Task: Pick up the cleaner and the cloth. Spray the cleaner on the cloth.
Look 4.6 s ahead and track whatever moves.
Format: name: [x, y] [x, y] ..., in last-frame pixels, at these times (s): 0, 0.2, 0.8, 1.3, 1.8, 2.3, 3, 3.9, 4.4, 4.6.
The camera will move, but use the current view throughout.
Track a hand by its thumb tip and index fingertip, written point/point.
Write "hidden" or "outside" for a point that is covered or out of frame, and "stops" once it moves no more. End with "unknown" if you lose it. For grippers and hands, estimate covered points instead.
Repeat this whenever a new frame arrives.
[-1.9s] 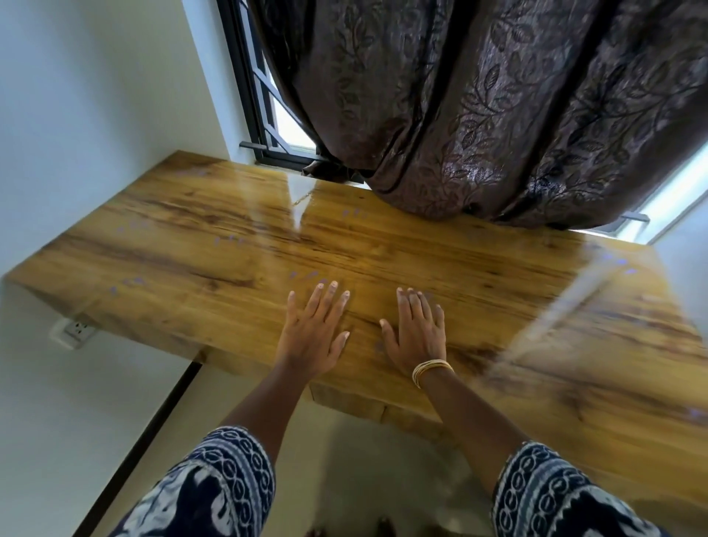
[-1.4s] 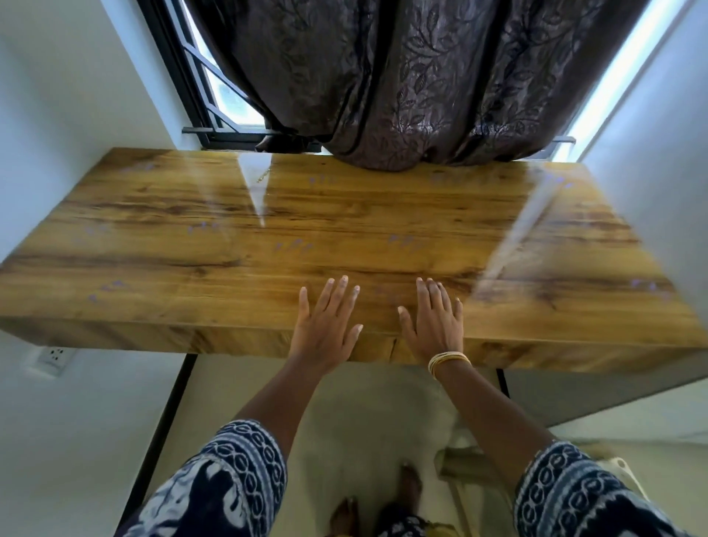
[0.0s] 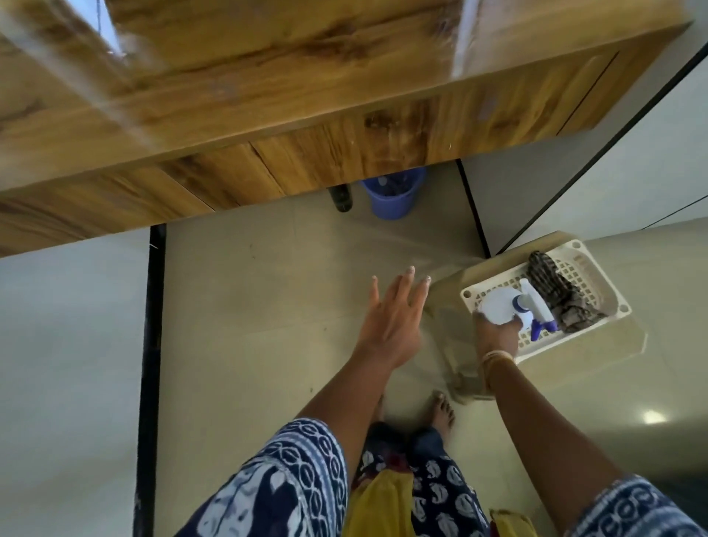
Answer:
white spray bottle with purple trigger: [513, 307] [516, 304] [569, 327] [595, 339] [598, 342] [581, 296] [220, 139] outside outside outside
brown checkered cloth: [560, 291] [560, 291] [560, 291] [561, 296] [549, 293] [477, 233] [71, 116] outside outside outside
left hand: [410, 319]/[420, 276] [415, 310]/[421, 266] [478, 281]/[479, 249] [540, 303]/[559, 278] [558, 300]/[541, 286] [474, 218]/[461, 207] [44, 47]/[91, 97] outside outside outside
right hand: [477, 311]/[511, 312] [491, 285]/[520, 312] [577, 312]/[570, 310] [597, 303]/[590, 316] [599, 301]/[591, 316] [559, 238]/[548, 254] [176, 50]/[163, 79] outside outside outside

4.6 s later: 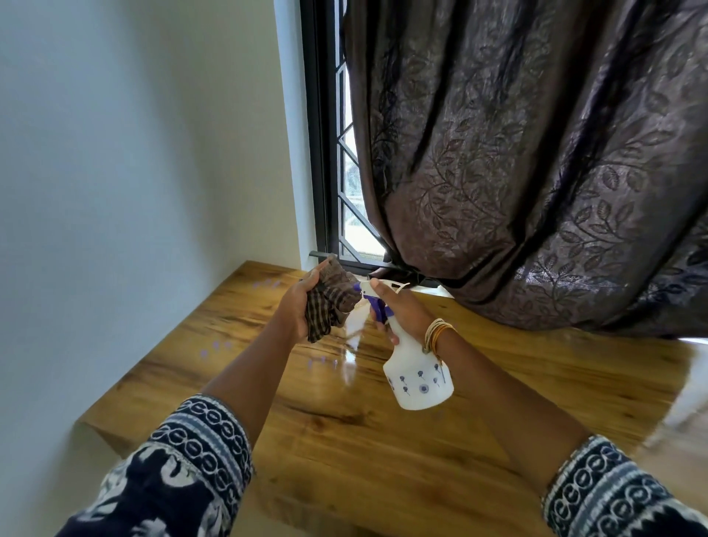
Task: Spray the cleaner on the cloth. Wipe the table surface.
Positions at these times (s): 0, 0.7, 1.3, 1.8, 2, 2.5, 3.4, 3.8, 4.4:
white spray bottle with purple trigger: [412, 357] [424, 350] [432, 349] [494, 345] [507, 340] [503, 344] [502, 350] stops
brown checkered cloth: [330, 299] [331, 291] [339, 289] [379, 301] [400, 308] [428, 327] [362, 369] [308, 310] [267, 305]
left hand: [319, 275]/[335, 279] [319, 267]/[334, 268] [328, 264]/[343, 262] [370, 280]/[383, 285] [397, 285]/[402, 295] [430, 309]/[428, 316] [333, 351]/[328, 348] [210, 343]/[212, 344] [199, 332]/[198, 326]
right hand: [373, 277]/[372, 316] [386, 269]/[381, 315] [403, 270]/[395, 306] [484, 280]/[475, 283] [505, 292]/[504, 293] [510, 315]/[526, 317] [350, 350]/[348, 357] [304, 303]/[310, 295] [251, 323]/[266, 303]

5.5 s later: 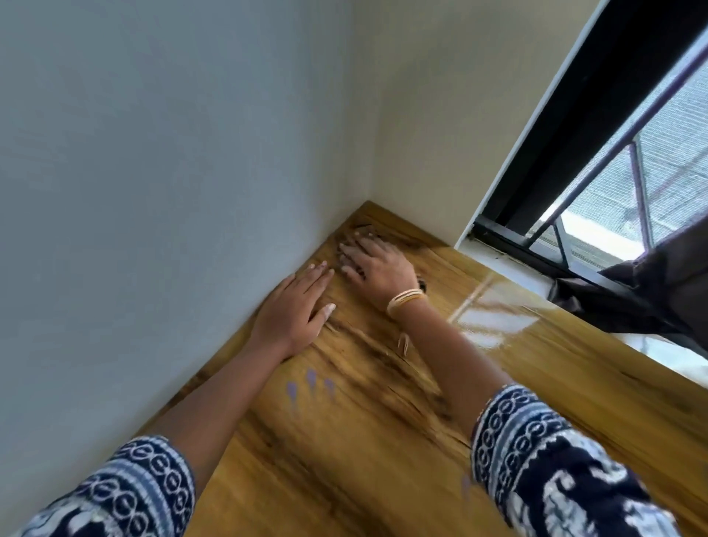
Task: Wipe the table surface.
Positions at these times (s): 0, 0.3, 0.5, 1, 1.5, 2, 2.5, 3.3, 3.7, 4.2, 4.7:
brown checkered cloth: [367, 246] [375, 240] [362, 232] [416, 241] [361, 261] [440, 272] [466, 277] [446, 270] [297, 300] [345, 342] [481, 321]
left hand: [331, 304]/[329, 270] [331, 303]/[329, 269] [330, 303]/[329, 268] [330, 301]/[329, 267] [331, 300]/[329, 268] [330, 301]/[330, 268] [277, 375]/[275, 332] [251, 409]/[242, 360] [251, 412]/[241, 361] [246, 408]/[240, 360] [211, 451]/[200, 398]
right hand: [356, 262]/[359, 244] [351, 256]/[355, 239] [352, 245]/[347, 222] [398, 258]/[415, 234] [346, 283]/[348, 244] [403, 278]/[429, 257] [442, 283]/[472, 263] [429, 280]/[455, 259] [292, 328]/[302, 288] [315, 381]/[335, 339] [453, 329]/[485, 306]

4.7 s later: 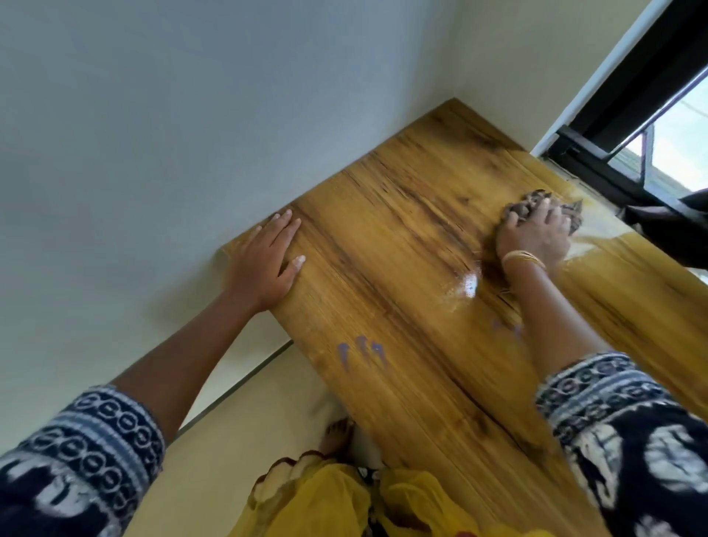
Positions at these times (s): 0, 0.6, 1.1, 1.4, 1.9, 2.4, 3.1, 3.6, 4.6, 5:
brown checkered cloth: [542, 213] [481, 184] [296, 224] [408, 180] [264, 245] [286, 277] [333, 269] [465, 218] [378, 295] [484, 270]
left hand: [299, 256]/[293, 220] [269, 252]/[282, 223] [266, 273]/[266, 243] [227, 319]/[235, 273] [215, 327]/[222, 283] [245, 315]/[229, 273] [297, 309]/[263, 258] [297, 306]/[260, 254] [290, 312]/[271, 277] [285, 330]/[273, 280]
right hand: [514, 215]/[549, 203] [463, 195]/[480, 171] [303, 253]/[295, 215] [383, 196]/[410, 173] [278, 259]/[264, 225] [298, 309]/[279, 273] [336, 300]/[325, 268] [450, 230]/[459, 205] [365, 325]/[366, 286] [468, 293]/[476, 260]

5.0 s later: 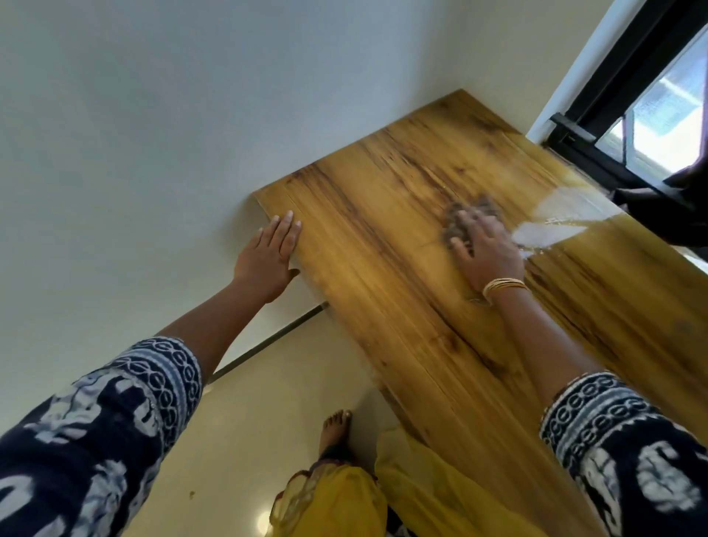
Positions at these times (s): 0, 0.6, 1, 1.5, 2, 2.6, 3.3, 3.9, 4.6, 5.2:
brown checkered cloth: [469, 223] [337, 244] [402, 215] [527, 223] [463, 275] [496, 219] [513, 182] [543, 166] [345, 236] [373, 152]
left hand: [298, 261]/[291, 218] [298, 264]/[295, 211] [309, 253]/[295, 210] [383, 249]/[384, 216] [435, 234]/[439, 210] [435, 231]/[442, 206] [436, 230]/[441, 205] [434, 232]/[438, 209] [289, 212]/[293, 191] [286, 212]/[286, 193]
right hand: [454, 241]/[464, 216] [338, 267]/[329, 239] [381, 237]/[392, 211] [503, 239]/[516, 217] [456, 304]/[447, 273] [478, 240]/[479, 217] [487, 203]/[488, 186] [530, 173]/[542, 159] [355, 262]/[334, 242] [358, 168]/[361, 149]

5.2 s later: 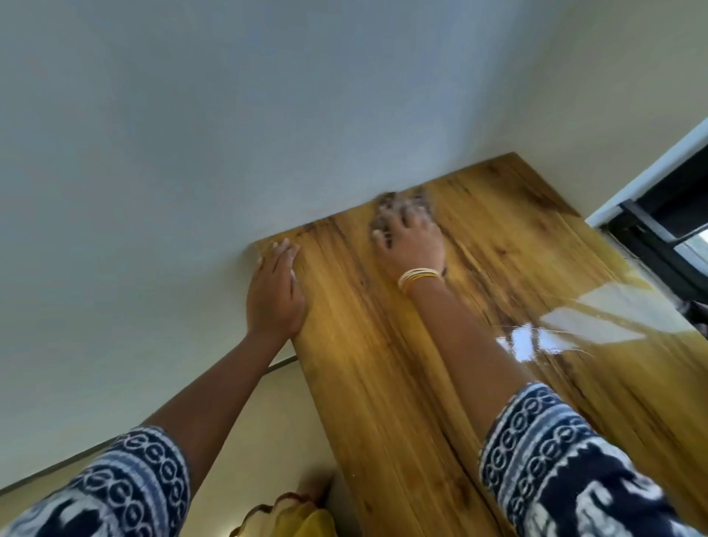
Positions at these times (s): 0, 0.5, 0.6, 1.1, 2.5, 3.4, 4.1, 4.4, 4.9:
brown checkered cloth: [400, 215] [289, 243] [285, 243] [286, 284] [333, 394] [468, 362] [682, 363] [379, 464] [665, 408]
left hand: [286, 273]/[292, 248] [220, 305]/[232, 277] [213, 309]/[228, 280] [226, 301]/[238, 260] [267, 284]/[273, 264] [406, 321]/[408, 292] [403, 327]/[411, 300] [363, 372]/[372, 339] [357, 390]/[364, 351]
right hand: [379, 231]/[387, 209] [267, 263]/[263, 238] [268, 265]/[263, 241] [285, 301]/[274, 284] [336, 439]/[313, 398] [445, 401]/[443, 363] [618, 360]/[632, 341] [370, 526]/[358, 468] [617, 412]/[643, 388]

